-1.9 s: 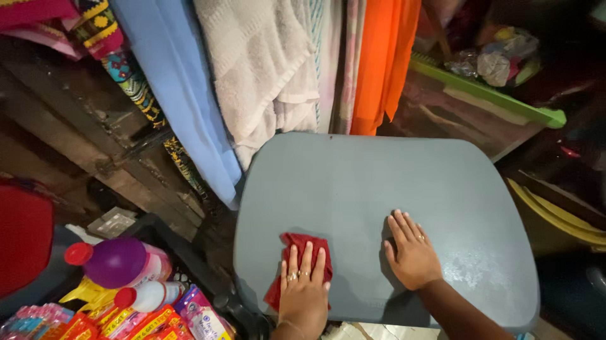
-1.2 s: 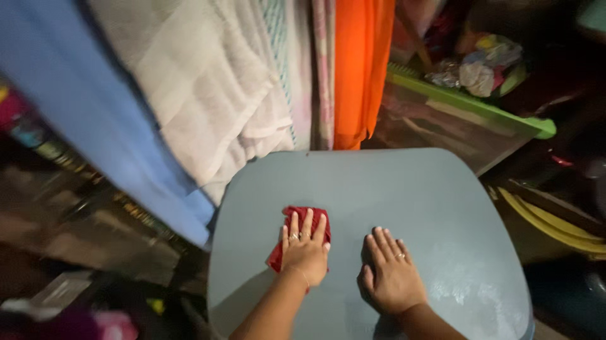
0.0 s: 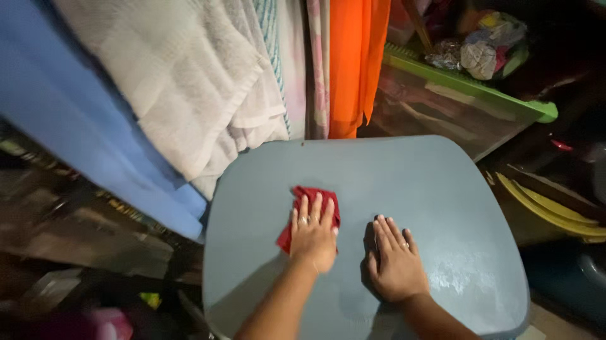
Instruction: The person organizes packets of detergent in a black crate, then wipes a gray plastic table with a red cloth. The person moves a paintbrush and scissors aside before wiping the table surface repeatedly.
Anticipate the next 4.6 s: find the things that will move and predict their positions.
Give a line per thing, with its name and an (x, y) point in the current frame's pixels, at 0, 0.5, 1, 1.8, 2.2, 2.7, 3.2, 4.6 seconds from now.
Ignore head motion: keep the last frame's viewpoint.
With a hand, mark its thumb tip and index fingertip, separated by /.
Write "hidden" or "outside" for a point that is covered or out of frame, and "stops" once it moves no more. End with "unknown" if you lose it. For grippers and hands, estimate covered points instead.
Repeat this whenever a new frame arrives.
red cloth: (311, 216) (326, 262) (320, 254) (412, 225) (386, 197) (328, 181) (307, 174) (425, 184)
left hand: (336, 229)/(328, 199) (305, 272)/(304, 242) (262, 268)/(271, 239) (274, 243)/(268, 214) (296, 245)/(278, 227) (316, 255)/(302, 225) (321, 248)/(307, 218) (331, 196)/(328, 171)
right hand: (373, 255)/(377, 220) (372, 255)/(374, 226) (316, 268)/(315, 231) (403, 239)/(410, 205) (372, 216)/(383, 184) (334, 201)/(326, 173) (315, 194)/(297, 172) (420, 202)/(420, 170)

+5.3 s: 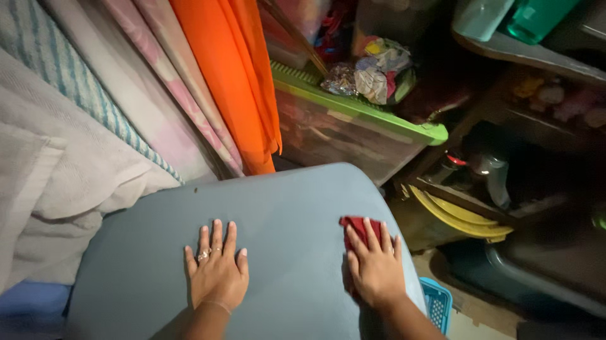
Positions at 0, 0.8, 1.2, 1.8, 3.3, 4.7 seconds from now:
red cloth: (363, 243) (322, 192) (315, 192) (298, 187) (367, 273) (372, 280)
left hand: (242, 252)/(231, 222) (235, 257)/(223, 230) (233, 260)/(222, 231) (228, 261)/(217, 231) (292, 277)/(287, 244) (289, 279)/(285, 248)
right hand: (351, 255)/(350, 224) (317, 206)/(317, 175) (314, 205)/(310, 178) (297, 200)/(293, 174) (377, 280)/(385, 251) (367, 302)/(365, 268)

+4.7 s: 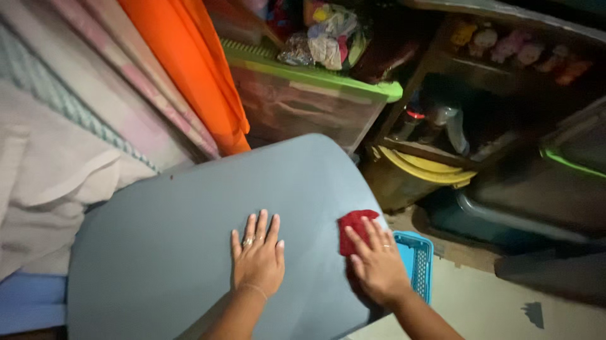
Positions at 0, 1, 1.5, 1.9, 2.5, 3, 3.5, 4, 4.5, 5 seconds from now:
red cloth: (358, 238) (279, 286) (366, 265) (363, 273) (235, 332) (297, 316) (285, 335) (366, 294) (262, 337) (377, 281)
left hand: (280, 244)/(274, 216) (212, 284)/(210, 256) (194, 291)/(187, 265) (180, 337)/(161, 309) outside outside outside outside outside outside
right hand: (354, 259)/(351, 228) (282, 316)/(275, 275) (362, 281)/(364, 248) (353, 293)/(355, 258) outside/(230, 329) outside/(285, 311) outside/(280, 327) (361, 326)/(354, 284) outside/(252, 334) (384, 296)/(364, 262)

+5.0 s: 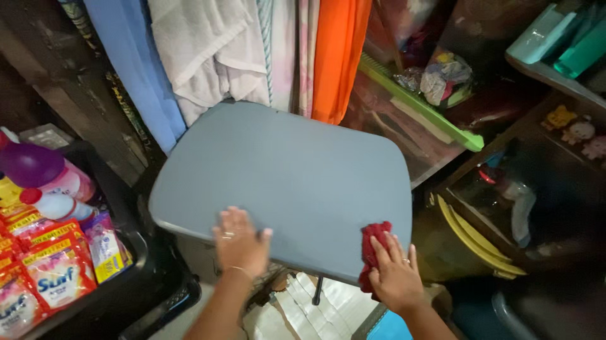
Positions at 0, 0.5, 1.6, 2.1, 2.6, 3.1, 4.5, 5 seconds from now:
red cloth: (376, 255) (399, 233) (352, 240) (266, 233) (217, 215) (193, 194) (237, 161) (320, 182)
left hand: (266, 230)/(242, 211) (339, 245)/(312, 217) (310, 255)/(290, 229) (222, 246)/(199, 227) (223, 245)/(188, 225) (188, 250)/(144, 223) (167, 256)/(139, 223) (185, 241)/(147, 221)
right hand: (375, 270)/(375, 235) (393, 241)/(395, 210) (363, 269)/(341, 234) (275, 258)/(256, 226) (227, 230)/(203, 207) (200, 207)/(177, 189) (238, 175)/(230, 150) (316, 197)/(315, 170)

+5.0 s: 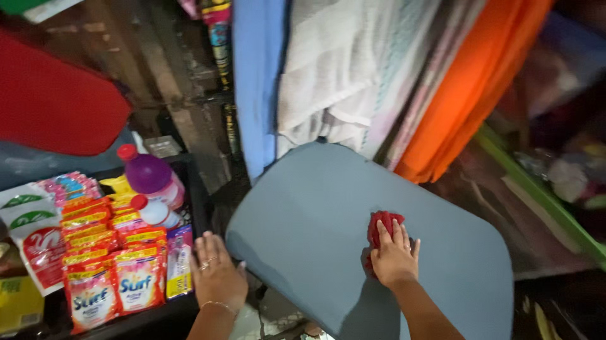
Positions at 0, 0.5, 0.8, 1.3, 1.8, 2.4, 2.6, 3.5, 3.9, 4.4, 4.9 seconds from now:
red cloth: (383, 236) (439, 279) (461, 296) (462, 329) (412, 326) (333, 312) (273, 283) (214, 235) (206, 206) (207, 197) (215, 223)
left hand: (242, 263)/(214, 234) (346, 296)/(320, 255) (392, 325)/(359, 271) (408, 316)/(379, 267) outside/(359, 297) outside/(205, 336) outside (184, 319)/(158, 281) (187, 291)/(154, 258) (166, 296)/(127, 267) outside/(103, 311)
right hand: (376, 251)/(381, 221) (430, 294)/(438, 262) (450, 311)/(460, 280) outside/(456, 314) (417, 334)/(405, 312) (338, 317)/(322, 291) (282, 287)/(264, 263) (216, 240)/(205, 217) (206, 207)/(198, 181) (199, 190)/(189, 165) (215, 246)/(210, 212)

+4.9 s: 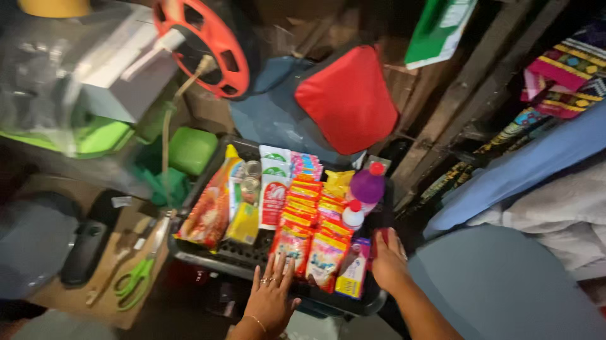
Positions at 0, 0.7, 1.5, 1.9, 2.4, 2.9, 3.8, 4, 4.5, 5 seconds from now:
red cloth: (382, 246) (365, 296) (270, 289) (286, 294) (272, 288) (249, 286) (338, 309) (329, 303) (284, 289) (239, 279)
left hand: (300, 303)/(289, 260) (230, 313)/(230, 265) (207, 317)/(222, 273) (204, 317)/(215, 272) (197, 314)/(207, 273) (204, 306)/(209, 272) (192, 301)/(199, 263) (183, 295)/(184, 253) (176, 285)/(176, 242) (180, 287)/(180, 244)
right hand: (372, 265)/(381, 234) (347, 326)/(353, 284) (273, 321)/(252, 288) (300, 327)/(275, 300) (277, 319)/(259, 295) (247, 302)/(232, 290) (343, 334)/(323, 314) (334, 332)/(314, 309) (291, 312)/(264, 295) (239, 296)/(219, 286)

